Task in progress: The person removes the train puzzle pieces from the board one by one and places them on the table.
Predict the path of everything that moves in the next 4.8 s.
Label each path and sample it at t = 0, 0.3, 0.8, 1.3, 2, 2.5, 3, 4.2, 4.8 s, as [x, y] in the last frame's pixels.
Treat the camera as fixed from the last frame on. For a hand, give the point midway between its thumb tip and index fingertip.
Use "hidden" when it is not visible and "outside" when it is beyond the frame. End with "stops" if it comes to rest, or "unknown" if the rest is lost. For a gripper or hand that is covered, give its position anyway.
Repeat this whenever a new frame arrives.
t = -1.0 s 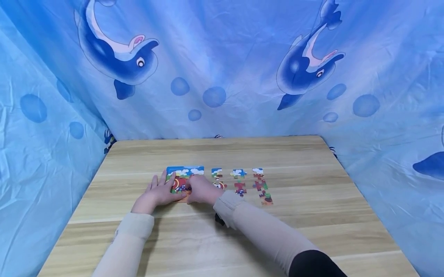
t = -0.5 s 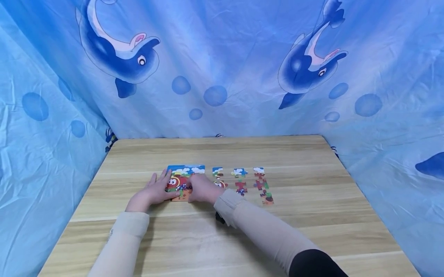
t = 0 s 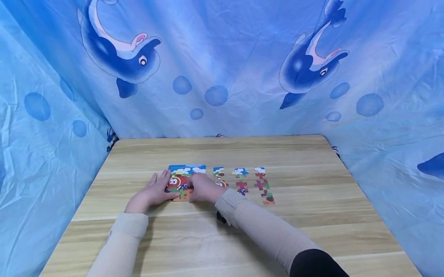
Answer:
orange and green jigsaw piece with train wheels: [186, 195] [186, 195] [186, 194] [186, 191] [202, 186] [236, 188] [246, 200] stops
right hand: [182, 197] [182, 197] [182, 196] [179, 189] [200, 184] [234, 185] [244, 196] [244, 201] [243, 203]

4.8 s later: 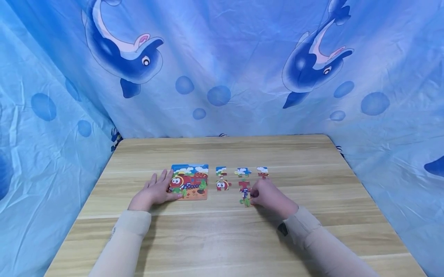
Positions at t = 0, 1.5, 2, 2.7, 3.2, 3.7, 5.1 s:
jigsaw corner piece with green plant: [178, 193] [178, 193] [178, 193] [178, 193] [175, 193] [175, 193] [222, 201]
right hand: [245, 203] [210, 180] [184, 178] [174, 192] [170, 190] [168, 188] [216, 195]

